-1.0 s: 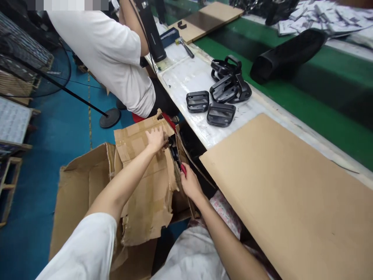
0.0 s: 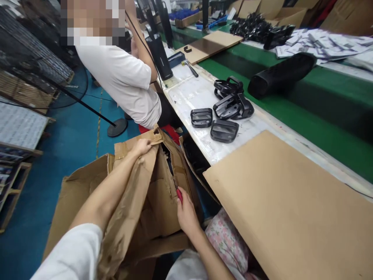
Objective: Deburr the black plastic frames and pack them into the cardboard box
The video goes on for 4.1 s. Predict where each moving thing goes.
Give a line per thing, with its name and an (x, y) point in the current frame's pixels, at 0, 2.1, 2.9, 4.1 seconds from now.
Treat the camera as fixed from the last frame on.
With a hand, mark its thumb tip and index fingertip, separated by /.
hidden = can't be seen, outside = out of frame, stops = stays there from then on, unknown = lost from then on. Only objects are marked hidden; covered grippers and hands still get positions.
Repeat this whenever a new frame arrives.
red utility knife: (179, 194) hidden (175, 173) (183, 189)
taped cardboard box lid: (129, 198) (156, 181) hidden (140, 206)
left hand: (154, 146)/(155, 148) (173, 156)/(175, 155) unknown
right hand: (180, 201)/(178, 189) (158, 142)/(161, 143) (170, 173)/(173, 167) (190, 196)/(186, 183)

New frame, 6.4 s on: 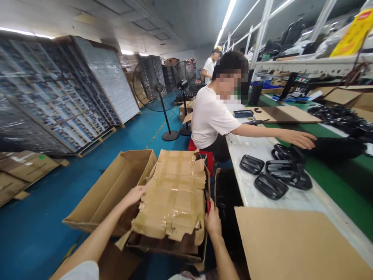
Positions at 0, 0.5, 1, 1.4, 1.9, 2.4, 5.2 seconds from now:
red utility knife: (208, 205) (208, 206) (207, 205) (206, 204) (206, 205) (205, 203) (222, 263)
taped cardboard box lid: (174, 194) (154, 121) (171, 144) (181, 159) (181, 158) (181, 147) (180, 155)
left hand: (146, 190)/(144, 194) (124, 137)/(126, 137) unknown
right hand: (210, 212)/(210, 199) (209, 213)/(210, 199) (207, 213)/(208, 199) (207, 213)/(207, 199) (207, 213)/(208, 199) (205, 214)/(207, 199) (226, 252)/(222, 251)

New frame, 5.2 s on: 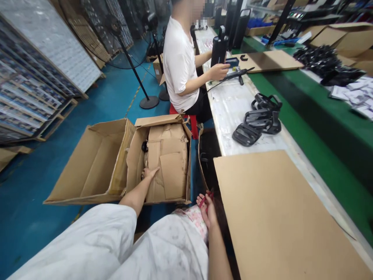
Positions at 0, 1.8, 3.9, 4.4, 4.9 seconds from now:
creased cardboard sheets: (167, 162) (127, 128) hidden (107, 168) (106, 170)
left hand: (161, 168)/(151, 165) (120, 155)/(110, 144) unknown

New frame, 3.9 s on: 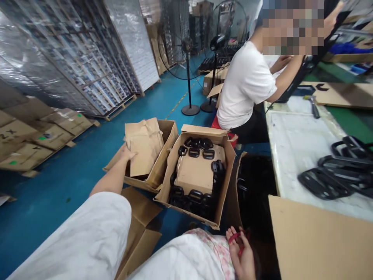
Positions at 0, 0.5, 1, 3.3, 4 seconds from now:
flat cardboard divider sheet: (196, 173) (196, 173) (196, 171) (157, 152) (157, 152)

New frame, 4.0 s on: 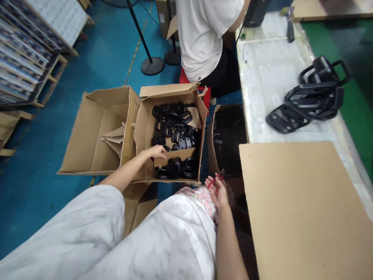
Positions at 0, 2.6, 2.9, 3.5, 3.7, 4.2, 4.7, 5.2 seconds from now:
black plastic frame: hidden hidden hidden hidden hidden (187, 142) (181, 151) (200, 195)
black plastic frame: hidden hidden hidden hidden hidden hidden (188, 147) (216, 208)

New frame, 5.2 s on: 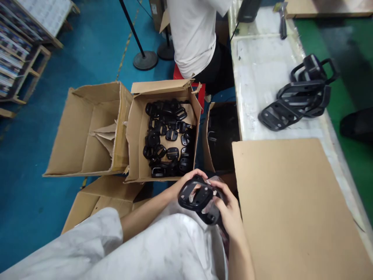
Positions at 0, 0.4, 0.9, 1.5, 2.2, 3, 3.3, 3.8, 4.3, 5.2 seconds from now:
black plastic frame: (194, 194) (288, 185) (282, 159) stops
black plastic frame: (210, 205) (320, 223) (315, 212) (310, 202) stops
nested black plastic frames: hidden hidden hidden (175, 168) (175, 168) (172, 165) (177, 174) (239, 200) (339, 241) (323, 233)
left hand: (207, 186)/(207, 178) (285, 175)/(301, 166) (220, 152)/(222, 146) (178, 168)/(179, 155) (167, 168)/(169, 162) (164, 160)/(167, 160) (172, 172)/(177, 163) (242, 196)/(255, 186) (183, 172)/(184, 154) (192, 163)/(192, 156)
right hand: (215, 198)/(213, 185) (348, 216)/(337, 206) unknown

